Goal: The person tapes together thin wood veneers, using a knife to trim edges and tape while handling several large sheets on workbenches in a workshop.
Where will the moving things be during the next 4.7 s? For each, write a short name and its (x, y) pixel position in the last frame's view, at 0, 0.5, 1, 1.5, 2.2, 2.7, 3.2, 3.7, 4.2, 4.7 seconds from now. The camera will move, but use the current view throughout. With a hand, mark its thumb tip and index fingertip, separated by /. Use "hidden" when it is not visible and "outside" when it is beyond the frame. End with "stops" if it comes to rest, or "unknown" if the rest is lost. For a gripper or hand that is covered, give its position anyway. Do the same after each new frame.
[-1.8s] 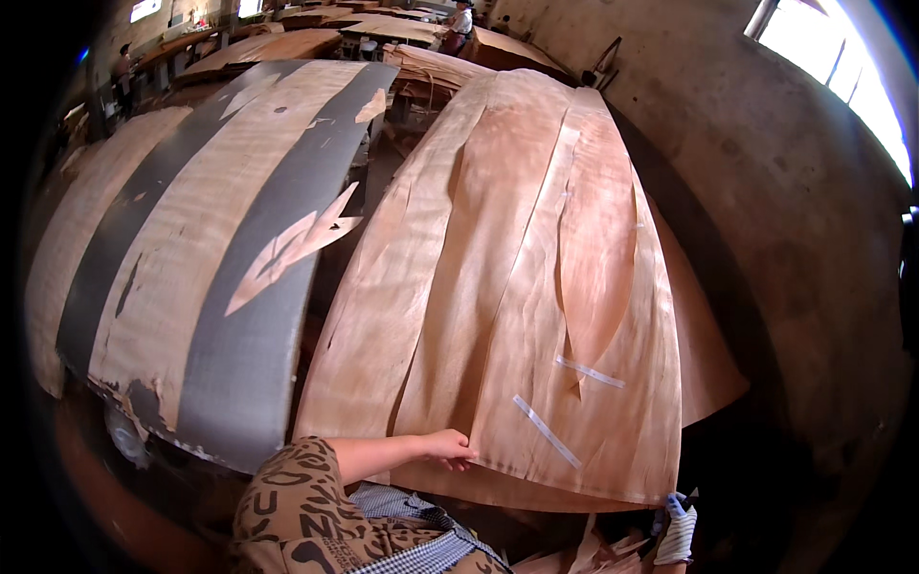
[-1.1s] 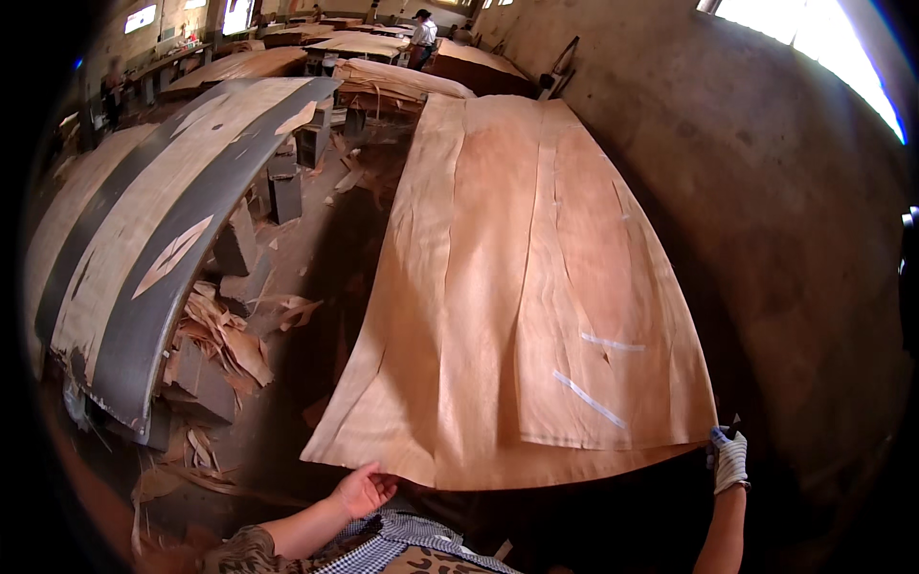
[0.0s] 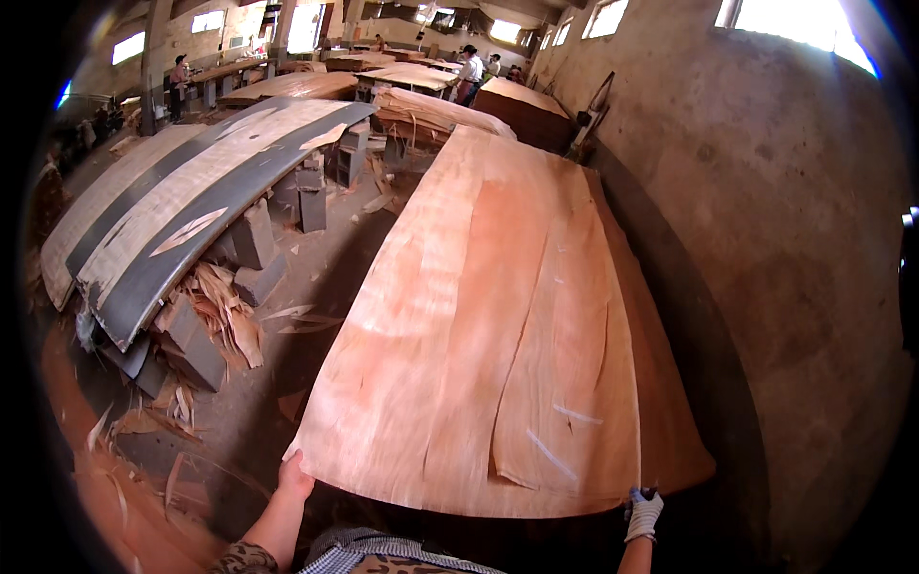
taped reddish veneer sheet: (495, 294) (486, 301) (483, 346) (459, 365) (475, 358) (486, 337) (502, 309) (515, 314) (536, 307) (517, 292)
long bamboo stick: hidden hidden hidden hidden hidden (596, 560) (619, 493) (663, 499) (683, 371) (657, 335)
small dark knife: (642, 495) (645, 494) (645, 499) (638, 493) (631, 500) (627, 512) (621, 526) (643, 525) (664, 524) (682, 522)
left hand: (297, 451)/(302, 444) (300, 449)/(302, 442) (316, 468)/(323, 469) (323, 468)/(325, 473) (311, 462)/(312, 470) (411, 477)/(407, 454) (411, 491)/(405, 454) (392, 485)/(384, 448) unknown
right hand: (633, 490)/(637, 492) (639, 485)/(643, 488) (637, 497)/(640, 489) (633, 495)/(636, 488) (627, 503)/(633, 496) outside (611, 522)/(612, 523) (659, 521)/(664, 524) (702, 520)/(707, 520) (678, 521)/(684, 523)

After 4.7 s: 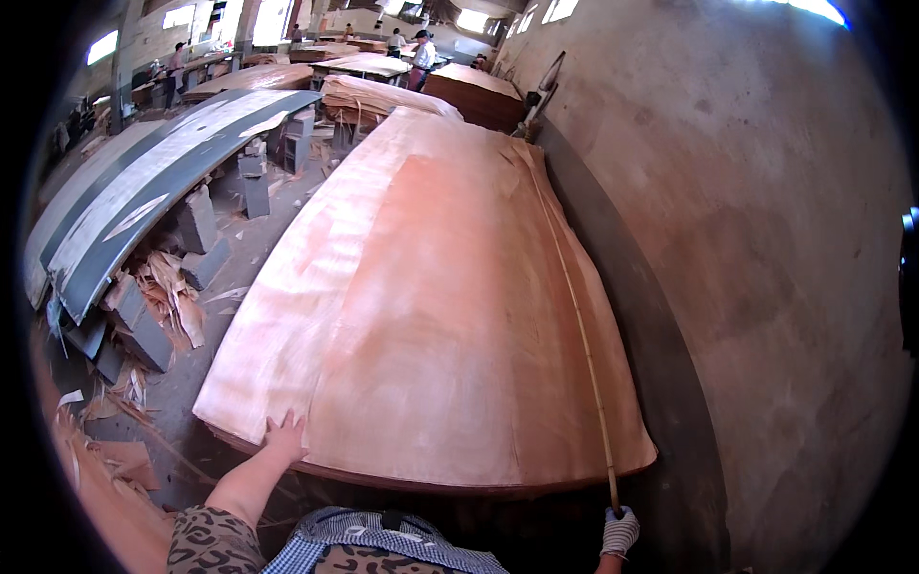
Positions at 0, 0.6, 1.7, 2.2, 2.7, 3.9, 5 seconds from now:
long bamboo stick: (574, 301) (550, 291) (435, 236) (239, 204) (146, 239) (84, 221) (44, 245)
small dark knife: (616, 514) (576, 507) (451, 420) (212, 349) (111, 332) (62, 285) hidden
narrow torn veneer strip: (151, 169) (151, 169) (151, 169) (151, 169) (151, 169) (125, 207) (94, 236)
left hand: (309, 454)/(302, 420) (254, 446)/(235, 429) (283, 431)/(279, 413) (149, 419)/(151, 410) (97, 376)/(105, 386) unknown
right hand: (610, 512)/(618, 514) (561, 501)/(567, 504) (436, 403)/(443, 411) (203, 322)/(208, 329) (107, 324)/(112, 330) (60, 281)/(63, 281) unknown

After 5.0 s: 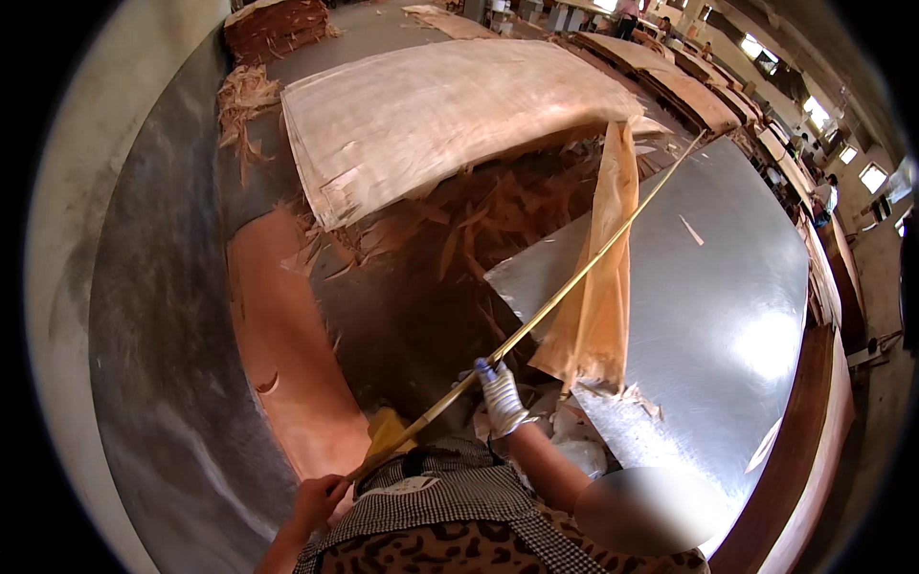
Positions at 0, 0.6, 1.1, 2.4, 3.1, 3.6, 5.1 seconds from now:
long bamboo stick: (560, 294) (484, 191) (418, 129) (405, 101) (421, 91) (303, 178) (416, 113)
small dark knife: (481, 369) hidden hidden (381, 259) (349, 177) (321, 192) (299, 176)
narrow torn veneer strip: (603, 273) (574, 284) (511, 198) stops
pale knotted veneer sheet: (452, 108) (452, 108) (452, 108) (452, 108) (429, 117) (438, 110) (438, 119)
left hand: (346, 484)/(344, 483) (291, 330)/(295, 339) (270, 270)/(274, 281) (278, 173)/(275, 179) (329, 159)/(334, 162) (351, 113)/(352, 120) (298, 139)/(300, 146)
right hand: (481, 363)/(483, 363) (547, 325)/(553, 325) (403, 251)/(409, 250) (381, 251)/(381, 260) (355, 171)/(357, 174) (321, 184)/(321, 188) (322, 162)/(320, 166)

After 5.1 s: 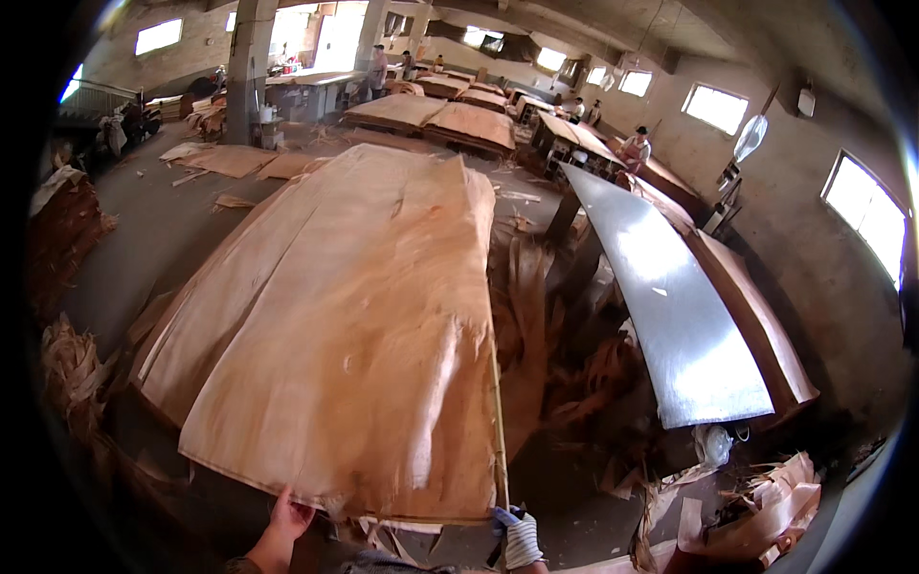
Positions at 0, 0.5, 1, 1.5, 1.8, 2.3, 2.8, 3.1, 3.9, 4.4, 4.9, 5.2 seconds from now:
long bamboo stick: (495, 373) (648, 409) (730, 364) (737, 349) (734, 345) (729, 344) (719, 335) (726, 334) (725, 338) (736, 381) (724, 361) (732, 375)
small dark knife: (503, 542) (648, 541) (742, 461) (757, 415) (754, 403) (749, 404) (741, 399) (747, 396) (745, 404) (743, 417) (742, 431) (744, 435)
pale knotted veneer sheet: (373, 323) (504, 358) (631, 332) (673, 324) (676, 325) (673, 323) (666, 322) (671, 323) (670, 322) (651, 320) (667, 316) (672, 316)
left hand: (286, 486)/(298, 491) (435, 506)/(442, 509) (592, 459)/(595, 463) (674, 423)/(677, 428) (683, 416)/(683, 420) (677, 429)/(677, 433) (676, 422)/(676, 426) (679, 421)/(680, 425) (677, 423)/(676, 425) (676, 424)/(673, 428) stops
right hand: (494, 509)/(498, 514) (645, 517)/(648, 519) (736, 448)/(738, 449) (752, 414)/(754, 414) (749, 402)/(750, 404) (744, 401)/(745, 403) (737, 397)/(738, 399) (741, 394)/(743, 396) (739, 403)/(739, 404) (750, 470)/(749, 472) (738, 428)/(737, 428) (741, 433)/(741, 435)

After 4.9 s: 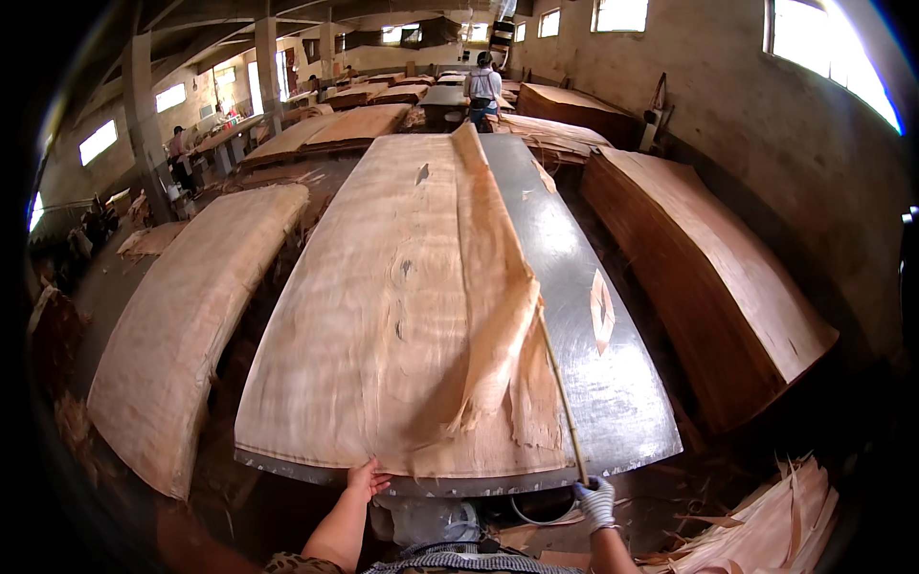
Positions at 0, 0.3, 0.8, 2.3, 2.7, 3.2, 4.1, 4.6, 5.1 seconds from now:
long bamboo stick: (549, 344) (585, 367) (566, 355) (560, 342) (531, 329) (522, 336) (531, 363) (527, 364) (518, 321)
small dark knife: (589, 488) (614, 489) (572, 509) (576, 534) (566, 530) (544, 536) (541, 546) (549, 552) (556, 546)
pale knotted veneer sheet: (409, 287) (421, 285) (426, 292) (445, 288) (440, 293) (440, 297) (455, 311) (428, 326) (436, 302)
left hand: (375, 461)/(379, 465) (374, 461)/(379, 465) (372, 460)/(376, 463) (349, 458)/(359, 466) (340, 461)/(346, 467) (342, 462)/(349, 470) (337, 459)/(343, 469) (343, 461)/(349, 469) (351, 462)/(359, 471)
right hand: (574, 483)/(578, 481) (603, 485)/(606, 488) (567, 476)/(570, 482) (563, 527)/(564, 535) (550, 523)/(556, 530) (535, 523)/(539, 532) (531, 533)/(532, 541) (540, 536)/(539, 543) (548, 525)/(549, 532)

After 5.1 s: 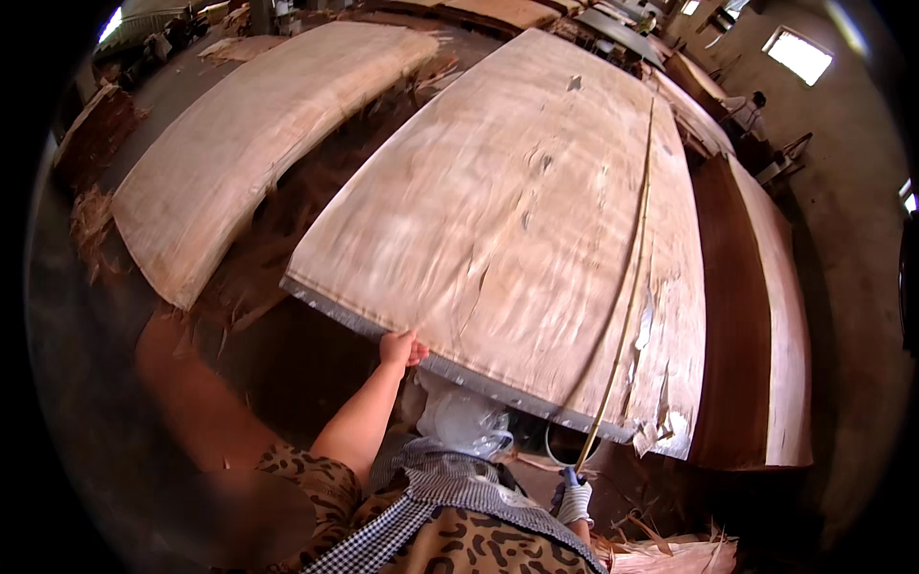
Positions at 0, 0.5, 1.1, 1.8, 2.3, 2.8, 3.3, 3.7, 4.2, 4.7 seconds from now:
long bamboo stick: (638, 273) (628, 257) (383, 193) (202, 208) (154, 181) (138, 175) (121, 160) (124, 153) (122, 146) (151, 154)
small dark knife: (563, 492) (584, 447) (420, 388) (213, 307) (144, 280) (118, 254) (104, 214) (109, 196) (111, 170) hidden
pale knotted veneer sheet: (546, 208) (552, 141) stops
left hand: (414, 332)/(418, 343) (366, 394)/(368, 413) (282, 489)/(283, 495) (206, 453)/(207, 450) (175, 455)/(179, 458) (93, 333)/(95, 332) (89, 347)/(92, 349) (69, 305)/(70, 308) (86, 202)/(89, 202) (96, 201)/(98, 203)
right hand: (567, 470)/(564, 476) (570, 431)/(572, 439) (414, 342)/(413, 350) (203, 289)/(211, 292) (138, 256)/(143, 258) (118, 235)/(123, 238) (108, 194)/(110, 198) (112, 182)/(115, 183) (111, 169)/(113, 168) (114, 204)/(115, 208)

